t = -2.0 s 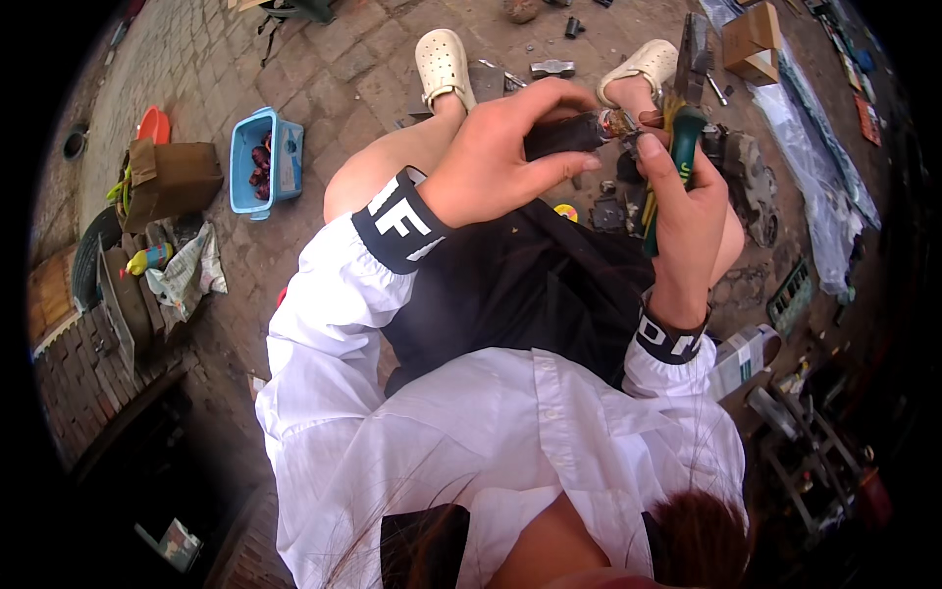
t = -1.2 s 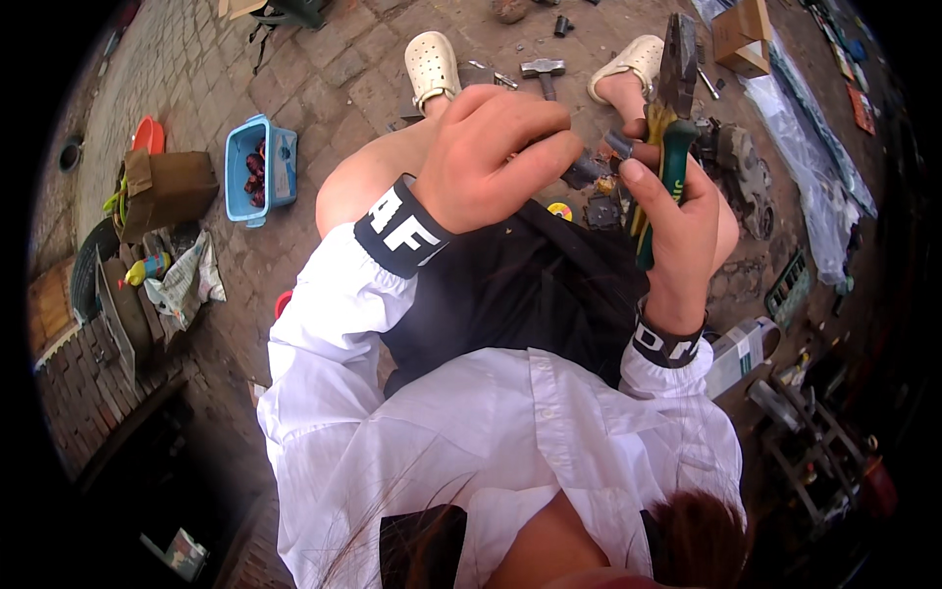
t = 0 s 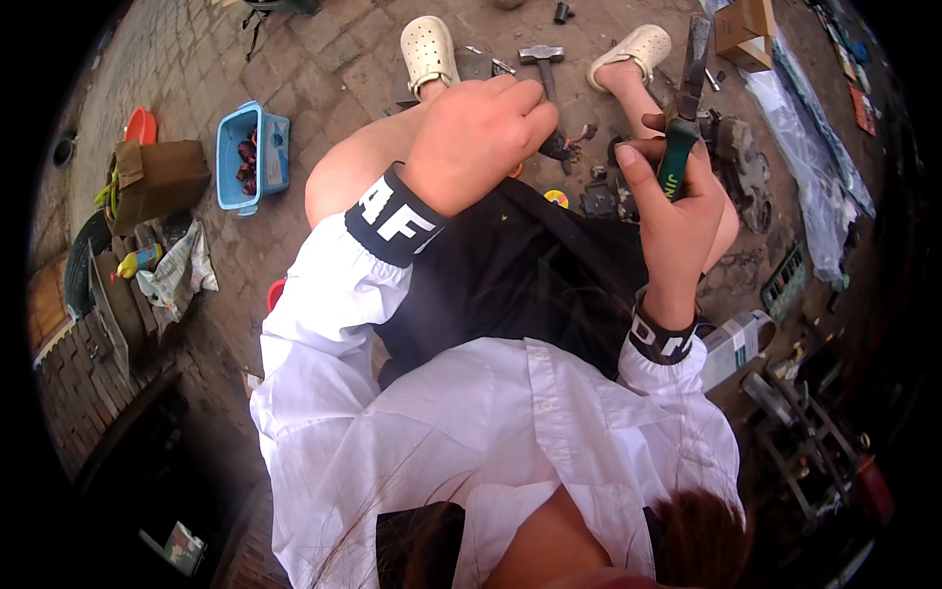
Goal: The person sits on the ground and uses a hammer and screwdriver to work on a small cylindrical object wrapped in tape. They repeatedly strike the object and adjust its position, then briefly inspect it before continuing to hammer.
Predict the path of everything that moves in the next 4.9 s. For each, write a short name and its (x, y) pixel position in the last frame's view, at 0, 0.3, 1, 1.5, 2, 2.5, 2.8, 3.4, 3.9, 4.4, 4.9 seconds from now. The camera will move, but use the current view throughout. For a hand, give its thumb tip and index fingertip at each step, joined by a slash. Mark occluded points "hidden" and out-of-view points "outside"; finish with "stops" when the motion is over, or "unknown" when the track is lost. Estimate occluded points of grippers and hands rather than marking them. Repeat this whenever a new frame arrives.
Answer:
small black cylindrical coil: (553, 144) (563, 143) (567, 143) (571, 149) (472, 50) (433, 23) (428, 17) (417, 23) (467, 15) (574, 119) (578, 275)
green and yellow pliers: (683, 125) (640, 127) (620, 117) (632, 111) (619, 113) (583, 137) stops
small black plastic casing piece: hidden hidden hidden hidden hidden hidden hidden hidden hidden (597, 82) (598, 237)
left hand: (530, 133)/(541, 117) (535, 131)/(555, 109) (534, 126)/(558, 104) (540, 127)/(564, 104) (497, 64)/(491, 40) (456, 31)/(460, 33) (435, 23)/(464, 37) (426, 32)/(451, 42) (474, 30)/(497, 38) (594, 150)/(581, 105) (606, 304)/(593, 233)
right hand: (627, 153)/(634, 134) (594, 164)/(600, 141) (591, 153)/(605, 140) (604, 149)/(606, 142) (602, 119)/(601, 123) (577, 155)/(592, 151) (566, 110)/(575, 112) (531, 91)/(524, 95) (493, 171)/(499, 175) (654, 149)/(660, 126) (601, 279)/(640, 216)

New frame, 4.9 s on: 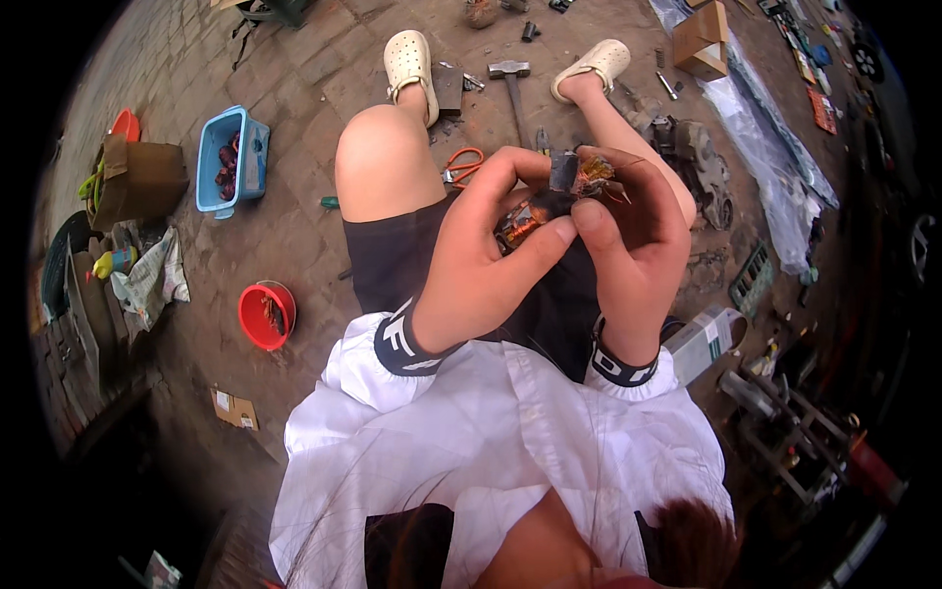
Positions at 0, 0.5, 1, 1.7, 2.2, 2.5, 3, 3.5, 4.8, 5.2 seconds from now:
small black cylindrical coil: (548, 209) (578, 197) (582, 230) (595, 226) (607, 158) (570, 114) (531, 118) (509, 101) stops
small black plastic casing piece: (562, 172) (570, 169) (578, 181) (572, 174) (415, 9) (429, 52) hidden hidden hidden hidden
left hand: (575, 230)/(558, 175) (565, 185)/(562, 166) (591, 193)/(598, 158) (555, 162)/(594, 158) (415, 8)/(417, 5) (438, 63)/(438, 59) (453, 88)/(453, 85) (492, 80)/(502, 76) (492, 90)/(503, 84) (494, 91)/(506, 84)
right hand: (568, 208)/(599, 155) (617, 196)/(593, 157) (625, 201)/(567, 189) (641, 194)/(566, 208) (641, 133)/(586, 138) (592, 97)/(554, 102) (541, 106)/(519, 114) (517, 91)/(500, 97) (499, 97)/(509, 98) (499, 99)/(512, 96)

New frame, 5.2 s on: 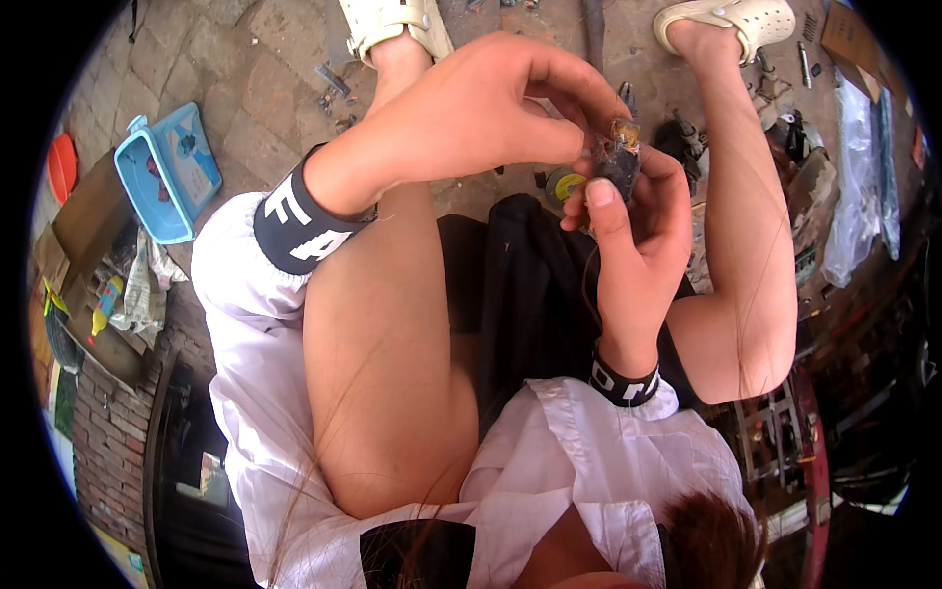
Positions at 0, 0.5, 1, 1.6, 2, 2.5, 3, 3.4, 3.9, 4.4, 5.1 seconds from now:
small black cylindrical coil: (615, 169) (583, 79) (208, 121) (330, 195) (356, 251) (350, 227) (343, 198) (337, 168) (345, 170) (324, 205) outside
green-handled screwdriver: (319, 181) (319, 181) (319, 181) (319, 181) (319, 181) (319, 181) (319, 181) (319, 181) (319, 181) (319, 181) outside
left hand: (585, 150)/(611, 109) (575, 72)/(600, 46) (180, 122)/(190, 96) (341, 174)/(342, 193) (360, 238)/(370, 250) (370, 54)/(389, 57) (349, 53)/(372, 46) (341, 155)/(348, 162) (356, 149)/(358, 163) (329, 185)/(334, 194) (466, 15)/outside
right hand: (595, 182)/(618, 147) (623, 110)/(608, 52) (625, 103)/(610, 93) (560, 116)/(552, 114) (562, 120)/(556, 117) (665, 147)/(660, 143) (501, 214)/(512, 213) (512, 124)/(518, 124) (528, 1)/outside (547, 15)/(550, 10) outside

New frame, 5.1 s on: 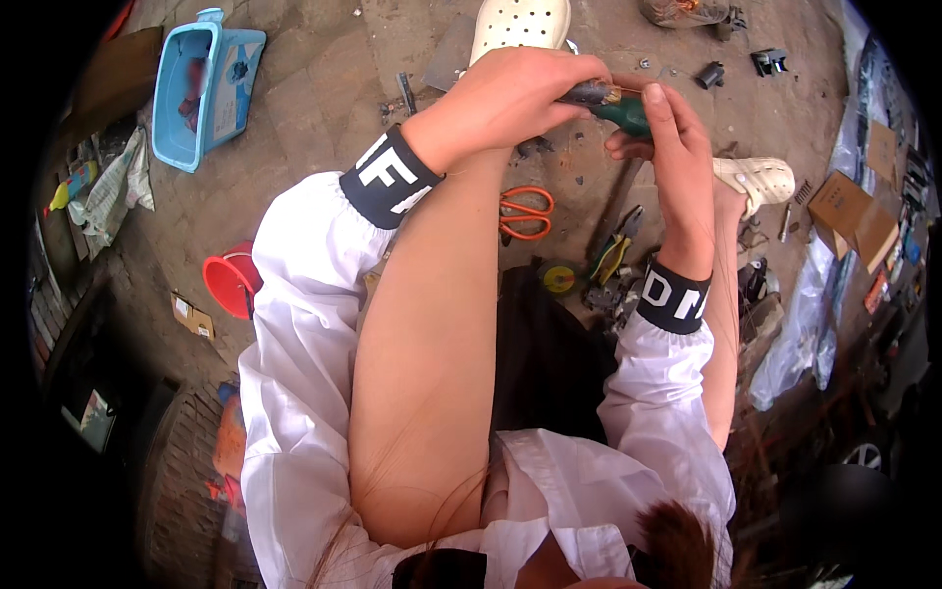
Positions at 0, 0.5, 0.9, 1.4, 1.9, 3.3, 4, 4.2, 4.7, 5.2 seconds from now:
small black cylindrical coil: (589, 93) (573, 103) (572, 104) (571, 106) (571, 109) (554, 93) (554, 83) (555, 83) (556, 82) (571, 86)
green-handled screwdriver: (621, 113) (612, 187) (634, 195) (601, 184) (597, 172) (597, 153) (603, 151) (610, 146) (619, 141) (625, 158)
left hand: (579, 114)/(595, 78) (575, 121)/(582, 94) (559, 118)/(562, 111) (546, 109)/(540, 104) (567, 107)/(566, 105) (524, 134)/(529, 130) (513, 136)/(528, 122) (512, 136)/(526, 124) (516, 135)/(531, 122) (574, 74)/(571, 73)
right hand: (647, 93)/(621, 88) (618, 189)/(624, 186) (636, 214)/(644, 200) (607, 199)/(614, 184) (604, 188)/(609, 173) (597, 172)/(608, 149) (604, 169)/(612, 147) (611, 169)/(616, 141) (626, 162)/(620, 133) (627, 171)/(628, 157)

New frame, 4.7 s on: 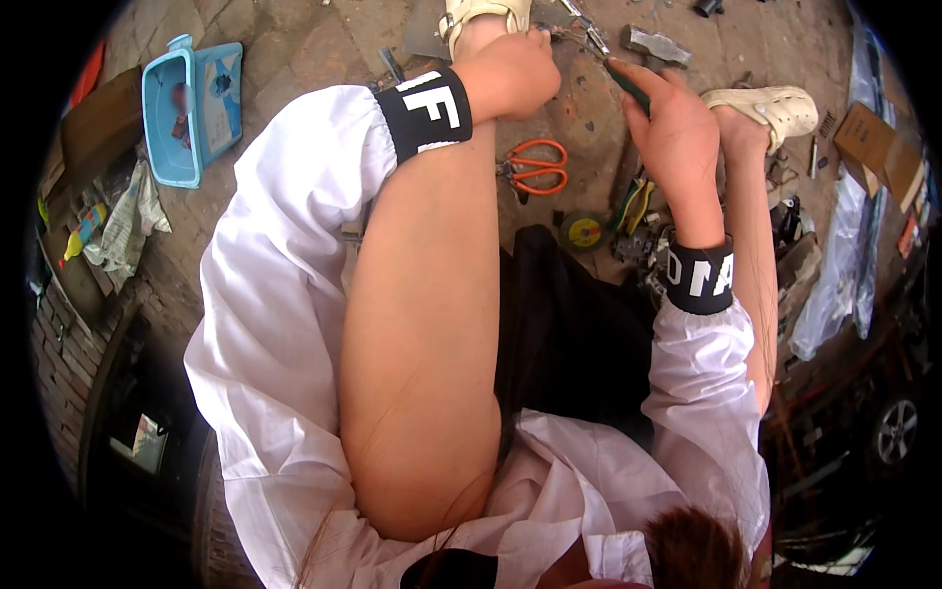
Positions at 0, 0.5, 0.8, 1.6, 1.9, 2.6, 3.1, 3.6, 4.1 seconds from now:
green-handled screwdriver: (617, 75) (626, 94) (614, 96) (610, 95) (625, 95) (605, 89) (595, 92) (548, 102) (539, 92)
hammer: (653, 56) (653, 56) (653, 56) (653, 56) (653, 56) (653, 56) (653, 56) (641, 88) (637, 90)
left hand: (512, 88)/(526, 73) (560, 17)/(557, 17) (554, 20)/(556, 26) (553, 21)/(550, 22) (554, 21)/(554, 19) (559, 2)/(552, 15) (573, 106)/(602, 78) (519, 94)/(578, 82) (527, 87)/(571, 71)
right hand: (630, 99)/(619, 68) (634, 109)/(634, 95) (627, 112)/(624, 97) (633, 108)/(618, 103) (642, 112)/(633, 102) (614, 108)/(618, 86) (662, 71)/(637, 46) (621, 115)/(643, 121) (640, 72)/(618, 78)

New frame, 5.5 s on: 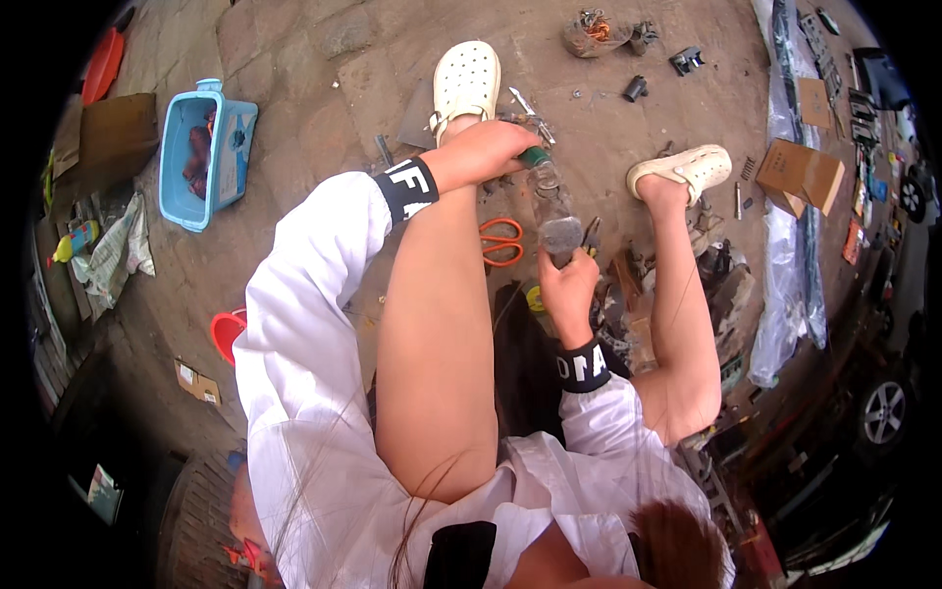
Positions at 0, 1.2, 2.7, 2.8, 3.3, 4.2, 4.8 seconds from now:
green-handled screwdriver: (533, 155) (524, 170) (532, 174) (534, 174) (534, 155) (536, 162) (444, 90)
hammer: (556, 218) (590, 261) (598, 237) (596, 237) (649, 264) (586, 204) (588, 172)
left hand: (522, 169)/(536, 156) (501, 166)/(534, 150) (510, 179)/(542, 157) (514, 179)/(539, 156) (524, 162)/(544, 140) (522, 163)/(545, 145) (465, 88)/(457, 77)
right hand: (543, 255)/(552, 256) (571, 279)/(577, 275) (571, 256)/(571, 270) (568, 257)/(569, 269) (602, 268)/(600, 280) (571, 218)/(580, 233) (520, 117)/(522, 93)

